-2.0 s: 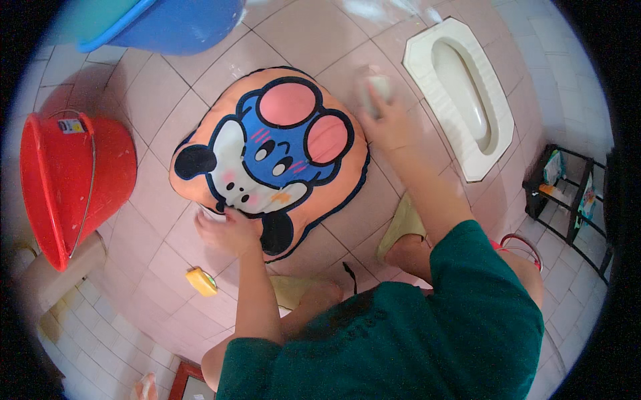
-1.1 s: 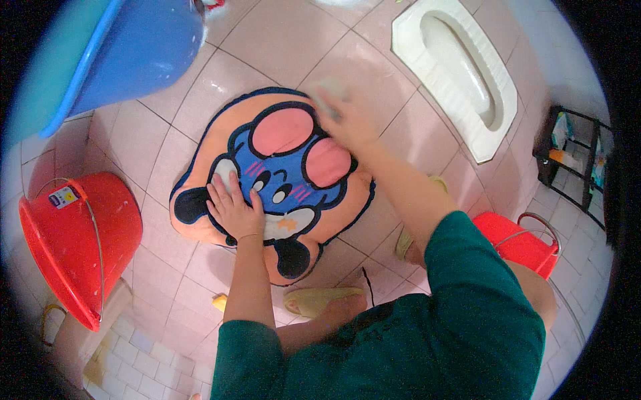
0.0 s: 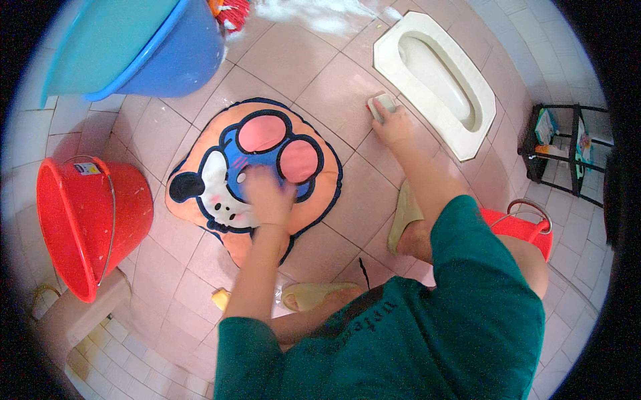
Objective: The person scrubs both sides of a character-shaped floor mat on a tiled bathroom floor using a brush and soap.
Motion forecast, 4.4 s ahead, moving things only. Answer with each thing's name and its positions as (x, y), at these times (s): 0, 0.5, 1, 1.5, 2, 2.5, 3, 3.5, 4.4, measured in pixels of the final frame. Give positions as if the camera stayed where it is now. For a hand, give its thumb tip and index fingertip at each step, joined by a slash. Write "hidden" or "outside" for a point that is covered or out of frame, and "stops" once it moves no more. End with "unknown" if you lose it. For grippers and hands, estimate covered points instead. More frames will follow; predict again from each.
cartoon character floor mat: (254, 174) (233, 180) (239, 181) (228, 241) (228, 241) (228, 241) (228, 241) (228, 241) (225, 178)
white scrub brush with red bristles: (383, 107) (348, 124) (373, 85) (186, 212) (196, 312) (224, 220) (192, 216) (237, 215) (249, 173)
left hand: (291, 183)/(271, 167) (253, 188)/(253, 172) (298, 195)/(286, 171) (250, 147)/(242, 120) (239, 206)/(225, 172) (213, 210)/(213, 200) (189, 207)/(190, 194) (278, 170)/(272, 159) (222, 247)/(222, 235)
right hand: (371, 124)/(370, 102) (344, 141)/(334, 119) (369, 74)/(348, 73) (248, 110)/(237, 130) (199, 175)/(194, 162) (206, 148)/(206, 130) (338, 89)/(331, 67) (268, 164)/(278, 167) (281, 131)/(281, 133)

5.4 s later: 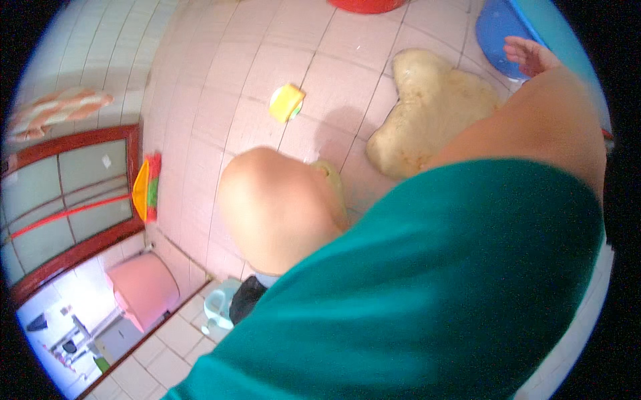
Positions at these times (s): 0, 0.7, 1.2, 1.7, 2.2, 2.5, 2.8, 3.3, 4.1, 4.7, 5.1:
white scrub brush with red bristles: hidden (473, 178) (455, 176) (439, 152) (386, 112) (376, 88) stops
yellow soap bar: (286, 102) (286, 102) (291, 106) (272, 101) (285, 98) (306, 101) (316, 103) (333, 103) stops
round green and white soap dish: (295, 110) (295, 110) (295, 110) (295, 110) (295, 110) (331, 112) (348, 118) (352, 119) (350, 119) (348, 118) (345, 116)
left hand: (468, 90)/(471, 80) (419, 84)/(407, 67) (292, 125)/(278, 103) (281, 112)/(268, 104) (287, 108)/(279, 105) (313, 115)/(311, 113) (323, 112)/(310, 107) (335, 114)/(321, 98) (332, 115)/(318, 96) stops
right hand: (487, 168)/(485, 168) (469, 168)/(472, 171) (451, 167)/(459, 171) (438, 145)/(442, 144) (383, 128)/(389, 103) (348, 149)/(336, 128) (362, 136)/(358, 118) (356, 143)/(350, 136) (355, 139)/(355, 139) (360, 127)/(356, 109) (352, 133)/(351, 103)

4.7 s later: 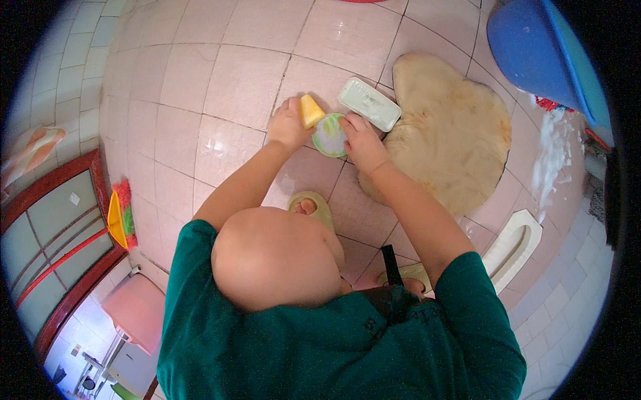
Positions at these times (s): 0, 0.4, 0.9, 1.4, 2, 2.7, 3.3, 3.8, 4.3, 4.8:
white scrub brush with red bristles: (370, 104) (370, 104) (370, 104) (370, 104) (370, 104) (370, 104) (370, 104) (367, 113) (439, 133) (458, 136)
yellow soap bar: (311, 110) (310, 112) (309, 113) (308, 113) (305, 111) (217, 138) (267, 136) (255, 144) stops
round green and white soap dish: (332, 135) (328, 134) (328, 135) (327, 139) (326, 146) (259, 132) stops
small green soap sliver: hidden hidden hidden hidden (330, 162) (433, 145) stops
left hand: (312, 130)/(298, 104) (310, 131)/(297, 106) (309, 133)/(296, 104) (308, 134)/(295, 107) (308, 133)/(292, 104) (238, 146)/(216, 142) (276, 149)/(249, 126) (308, 145)/(304, 113) (401, 122)/(385, 117) (379, 120)/(364, 119)
right hand: (346, 142)/(341, 121) (336, 149)/(334, 114) (337, 146)/(333, 118) (337, 149)/(330, 128) (337, 168)/(331, 160) (429, 164)/(430, 155) (422, 168)/(427, 157) (355, 126)/(363, 92) (425, 143)/(440, 123) (440, 144)/(449, 128)

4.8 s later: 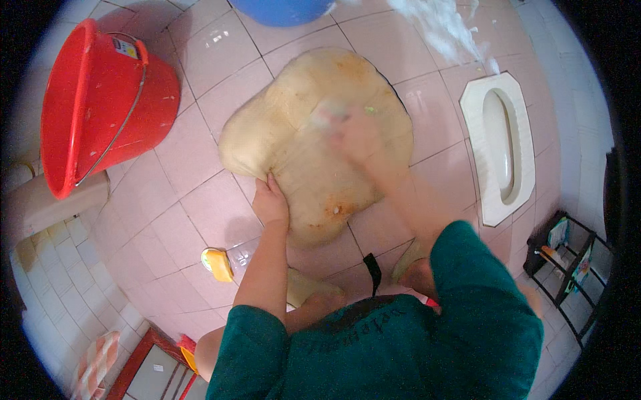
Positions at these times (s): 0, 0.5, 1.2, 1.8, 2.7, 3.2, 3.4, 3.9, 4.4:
cartoon character floor mat: (319, 145) (321, 140) (320, 140) (324, 143) (324, 147) (326, 146) (327, 146) (327, 161) (328, 160)
white scrub brush with red bristles: (332, 119) (350, 125) (386, 107) (380, 135) (373, 154) (384, 145) (355, 139) (315, 128) (293, 132)
left hand: (271, 175)/(266, 182) (271, 175)/(268, 182) (276, 174)/(271, 179) (275, 172)/(273, 182) (275, 170)/(270, 178) (275, 171)/(272, 180) (289, 180)/(286, 188) (259, 197)/(258, 202) (251, 180)/(244, 189)
right hand: (331, 138)/(325, 117) (346, 145)/(347, 114) (379, 117)/(384, 95) (375, 152)/(376, 127) (366, 169)/(365, 144) (375, 164)/(374, 140) (344, 161)/(344, 132) (309, 155)/(300, 130) (290, 164)/(279, 140)

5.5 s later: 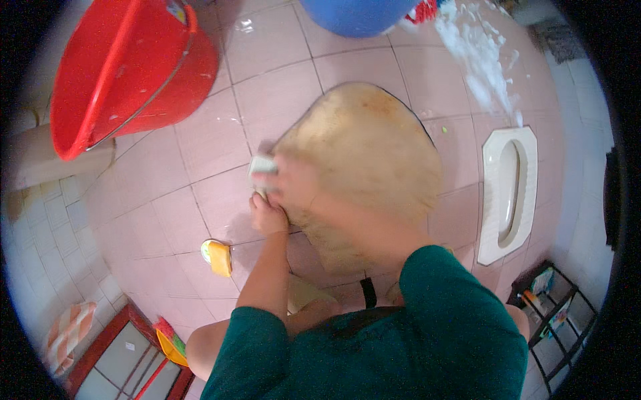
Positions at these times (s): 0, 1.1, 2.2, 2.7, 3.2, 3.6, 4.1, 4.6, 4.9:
cartoon character floor mat: (353, 172) (352, 177) (353, 175) (353, 174) (356, 177) (355, 176) (355, 177) (358, 178) (365, 180)
white scrub brush with red bristles: (264, 174) (396, 132) (434, 163) (439, 181) (427, 209) (441, 193) (441, 160) (452, 141) (318, 158)
left hand: (270, 192)/(259, 194) (280, 164)/(269, 141) (281, 157)/(271, 136) (284, 156)/(272, 135) (280, 157)/(270, 135) (280, 157)/(269, 135) (279, 159)/(271, 137) (280, 162)/(274, 138) (281, 162)/(276, 138)
right hand: (311, 140)/(307, 122) (379, 155)/(383, 132) (412, 178)/(422, 160) (415, 190)/(429, 173) (402, 221)/(415, 201) (419, 202)/(430, 185) (421, 173)/(430, 156) (425, 148)/(434, 135) (343, 165)/(344, 147)

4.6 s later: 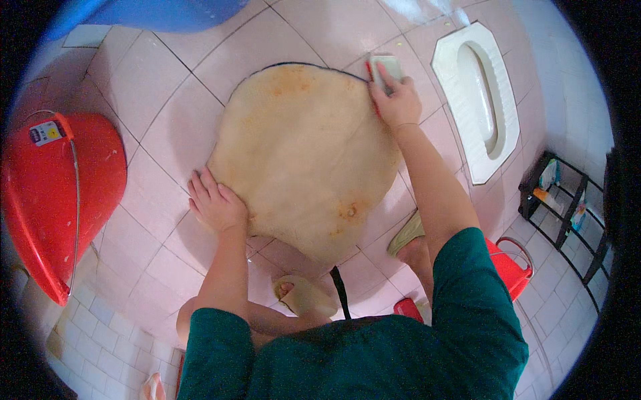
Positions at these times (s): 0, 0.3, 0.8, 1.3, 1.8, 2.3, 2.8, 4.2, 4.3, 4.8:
white scrub brush with red bristles: (386, 74) (249, 167) (225, 168) (220, 159) (256, 156) (285, 150) (273, 200) (251, 178) (269, 149) (216, 206)
right hand: (358, 96)/(362, 76) (278, 160)/(269, 141) (249, 165)/(236, 143) (234, 172)/(219, 148) (279, 166)/(271, 147) (289, 169)/(288, 147) (300, 197)/(290, 177) (275, 169)/(266, 142) (289, 152)/(280, 127) (231, 190)/(217, 172)

